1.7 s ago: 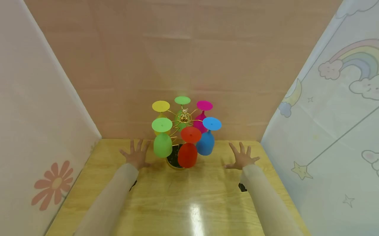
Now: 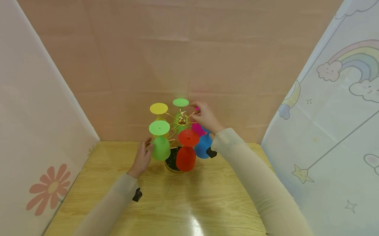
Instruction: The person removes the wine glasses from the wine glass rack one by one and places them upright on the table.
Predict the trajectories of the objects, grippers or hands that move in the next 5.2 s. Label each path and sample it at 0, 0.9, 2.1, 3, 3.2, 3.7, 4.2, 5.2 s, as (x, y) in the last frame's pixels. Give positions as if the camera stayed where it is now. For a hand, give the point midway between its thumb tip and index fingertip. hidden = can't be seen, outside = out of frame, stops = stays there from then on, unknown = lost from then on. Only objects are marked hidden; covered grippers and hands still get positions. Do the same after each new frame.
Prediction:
green plastic wine glass: (160, 144) (160, 143) (163, 139) (158, 138) (156, 139) (153, 142) (150, 150) (151, 168)
left hand: (153, 142) (161, 146) (164, 143) (159, 141) (157, 142) (154, 146) (151, 154) (152, 173)
right hand: (193, 111) (183, 113) stops

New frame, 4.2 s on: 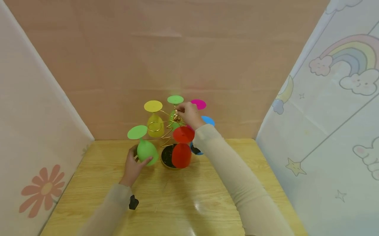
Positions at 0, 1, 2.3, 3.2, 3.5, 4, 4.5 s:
green plastic wine glass: (145, 147) (147, 166) (156, 175) (162, 177) (165, 179) (171, 179) (175, 182)
left hand: (146, 152) (148, 170) (155, 180) (160, 183) (164, 184) (170, 184) (173, 186)

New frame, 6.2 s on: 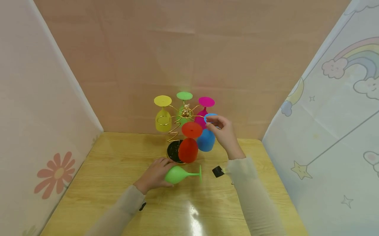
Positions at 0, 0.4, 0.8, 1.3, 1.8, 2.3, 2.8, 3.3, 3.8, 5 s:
green plastic wine glass: (180, 174) (180, 175) (181, 175) (181, 174) (181, 174) (181, 175) (181, 176) (181, 176) (183, 174) (218, 157)
left hand: (178, 178) (178, 178) (179, 177) (179, 178) (179, 178) (180, 179) (180, 180) (182, 179) (179, 167) (172, 120)
right hand: (209, 121) (207, 148) (197, 166) (189, 172) (190, 176) (191, 178) (191, 178) (191, 179) (194, 179) (214, 163)

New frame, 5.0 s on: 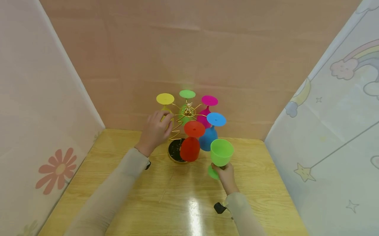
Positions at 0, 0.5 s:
green plastic wine glass: (220, 157) (226, 152)
left hand: (174, 119) (182, 110)
right hand: (216, 163) (223, 156)

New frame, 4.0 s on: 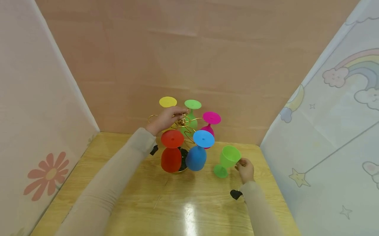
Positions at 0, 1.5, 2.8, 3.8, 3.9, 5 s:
left hand: (188, 115) (178, 114) (169, 148) (176, 158) unknown
right hand: (241, 163) (200, 111) (183, 115) stops

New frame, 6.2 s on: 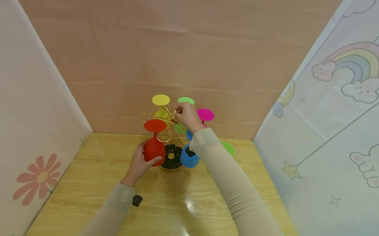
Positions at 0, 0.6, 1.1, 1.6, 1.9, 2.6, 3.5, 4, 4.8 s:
red plastic wine glass: (155, 147) (150, 150) (151, 159) (150, 165) (152, 166) (157, 168) (164, 173) (168, 175) (173, 177)
left hand: (157, 149) (152, 153) (153, 162) (152, 170) (153, 171) (157, 173) (163, 178) (166, 179) (171, 182)

